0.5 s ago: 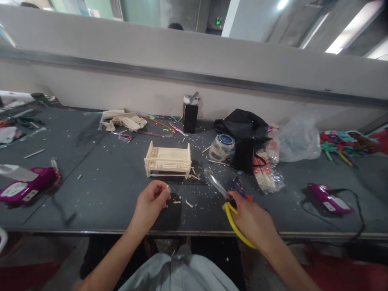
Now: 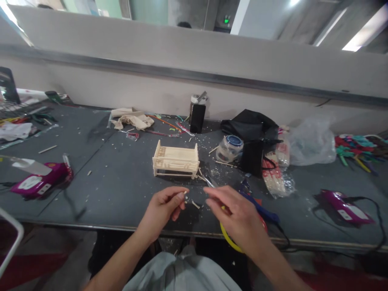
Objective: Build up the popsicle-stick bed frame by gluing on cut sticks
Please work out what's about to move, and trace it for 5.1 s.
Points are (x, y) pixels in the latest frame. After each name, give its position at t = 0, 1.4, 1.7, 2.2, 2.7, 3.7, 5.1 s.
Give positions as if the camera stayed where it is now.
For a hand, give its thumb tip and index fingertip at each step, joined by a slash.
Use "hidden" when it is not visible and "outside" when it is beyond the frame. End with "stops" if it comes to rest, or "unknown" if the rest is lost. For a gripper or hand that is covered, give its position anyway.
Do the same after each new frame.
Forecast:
scissors with yellow and red handles: (222, 204) (222, 204) (222, 204) (222, 204) (222, 204) (222, 204) (248, 257)
small cut wooden stick: (185, 192) (189, 168) (191, 168) (190, 166) (189, 166) (196, 195) (203, 218)
left hand: (186, 194)/(188, 192) (185, 177)/(185, 166) (187, 175)/(186, 164) (189, 169)/(191, 164) (190, 167)/(190, 165) (199, 198)/(199, 202) (211, 223)/(208, 224)
right hand: (212, 199)/(204, 190) (196, 170)/(194, 171) (197, 169)/(194, 170) (197, 168)/(194, 169) (198, 169)/(195, 167) (203, 199)/(197, 197) (234, 262)/(226, 246)

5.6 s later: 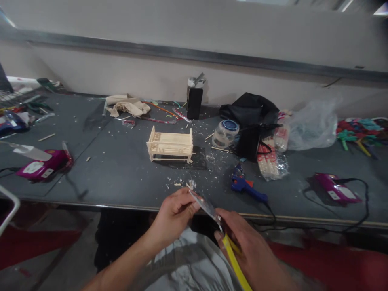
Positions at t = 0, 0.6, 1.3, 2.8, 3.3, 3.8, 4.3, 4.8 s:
scissors with yellow and red handles: (222, 229) (223, 230) (228, 225) (231, 216) (216, 222) stops
small cut wooden stick: (195, 203) (195, 203) (205, 207) (196, 194) (198, 197) (196, 198) stops
left hand: (202, 203)/(209, 209) (207, 207)/(214, 215) (204, 207)/(211, 209) (199, 198)/(199, 197) (199, 193)/(196, 195) (208, 201)/(203, 199) (207, 199)/(204, 199) (205, 199)/(205, 201)
right hand: (220, 235)/(213, 212) (233, 241)/(215, 207) (225, 228)/(215, 215) (225, 218)/(219, 208) (217, 222)/(208, 206) (226, 229)/(211, 204) (224, 228)/(211, 204) (227, 230)/(211, 203)

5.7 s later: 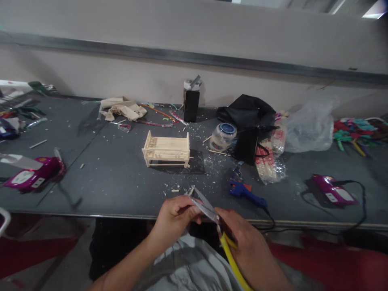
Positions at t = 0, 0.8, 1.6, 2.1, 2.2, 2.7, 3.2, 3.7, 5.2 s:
scissors with yellow and red handles: (220, 230) (221, 232) (208, 193) (204, 193) stops
small cut wooden stick: (196, 208) (198, 212) (180, 188) (185, 176) (185, 167) (183, 159) (181, 157) stops
left hand: (202, 208)/(206, 213) (201, 212)/(202, 222) (182, 187)/(181, 187) (183, 176)/(182, 175) (178, 174)/(178, 169) (176, 165)/(178, 154) (179, 162)/(178, 154) (182, 157)/(183, 154) (181, 156)/(182, 153)
right hand: (227, 235)/(211, 212) (228, 237)/(210, 216) (206, 197)/(204, 188) (191, 174)/(187, 176) (192, 167)/(189, 169) (189, 159)/(187, 161) (188, 158)/(186, 159) stops

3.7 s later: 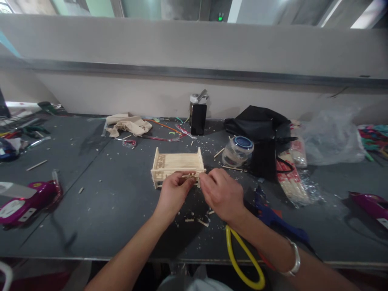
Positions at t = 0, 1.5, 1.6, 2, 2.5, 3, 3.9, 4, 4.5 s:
scissors with yellow and red handles: (232, 228) (232, 228) (232, 228) (232, 228) (239, 230) (270, 256) (261, 282) (260, 281) (258, 280)
small cut wooden stick: (195, 177) (194, 176) (194, 176) (206, 222) (210, 240) (213, 232) (226, 249) (226, 249) hidden
left hand: (197, 178)/(197, 173) (196, 176)/(196, 173) (196, 177)/(196, 173) (209, 224)/(209, 227) (212, 242)/(207, 241) (213, 231)/(218, 233) (231, 249)/(226, 248) (231, 250)/(228, 251) (234, 250)/(232, 261)
right hand: (202, 179)/(202, 180) (201, 179)/(198, 180) (201, 180)/(198, 181) (213, 225)/(207, 224) (257, 260)/(246, 229) (264, 271)/(260, 240) (255, 284)/(242, 252) (254, 283)/(242, 253) (263, 289)/(239, 250)

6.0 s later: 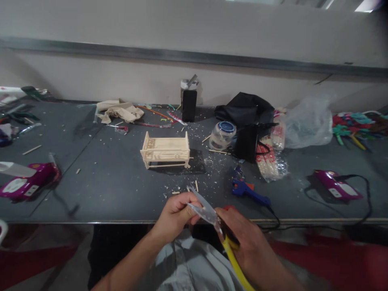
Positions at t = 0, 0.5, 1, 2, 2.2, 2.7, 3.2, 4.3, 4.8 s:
scissors with yellow and red handles: (220, 228) (219, 228) (219, 228) (221, 230) (225, 227) (223, 233) (225, 236) (219, 235) (230, 206)
small cut wooden stick: hidden hidden hidden hidden (205, 209) hidden hidden hidden (196, 202)
left hand: (202, 204)/(195, 219) (202, 205)/(193, 219) (201, 204)/(197, 216) (200, 206)/(197, 220) (202, 203)/(201, 214) (203, 208)/(200, 211) (204, 210)/(199, 217) (200, 209)/(197, 209) (194, 203)/(199, 198)
right hand: (223, 234)/(209, 213) (223, 234)/(208, 213) (223, 234)/(207, 213) (229, 237)/(212, 215) (226, 225)/(216, 212) (229, 233)/(214, 213) (234, 238)/(215, 216) (229, 237)/(212, 213) (231, 212)/(227, 196)

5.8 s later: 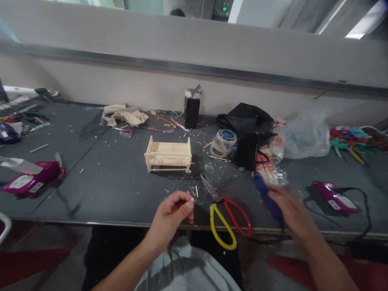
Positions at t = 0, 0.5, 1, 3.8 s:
small cut wooden stick: (192, 200) (196, 193) (195, 192) (190, 190)
blue hot glue gun: (267, 196) (255, 209) (250, 219) hidden
left hand: (194, 202)/(192, 204) (195, 193)/(195, 194) (192, 194)/(195, 200) (191, 192)/(190, 193)
right hand: (264, 192)/(257, 190) (256, 214)/(239, 214) (249, 230)/(232, 227) unknown

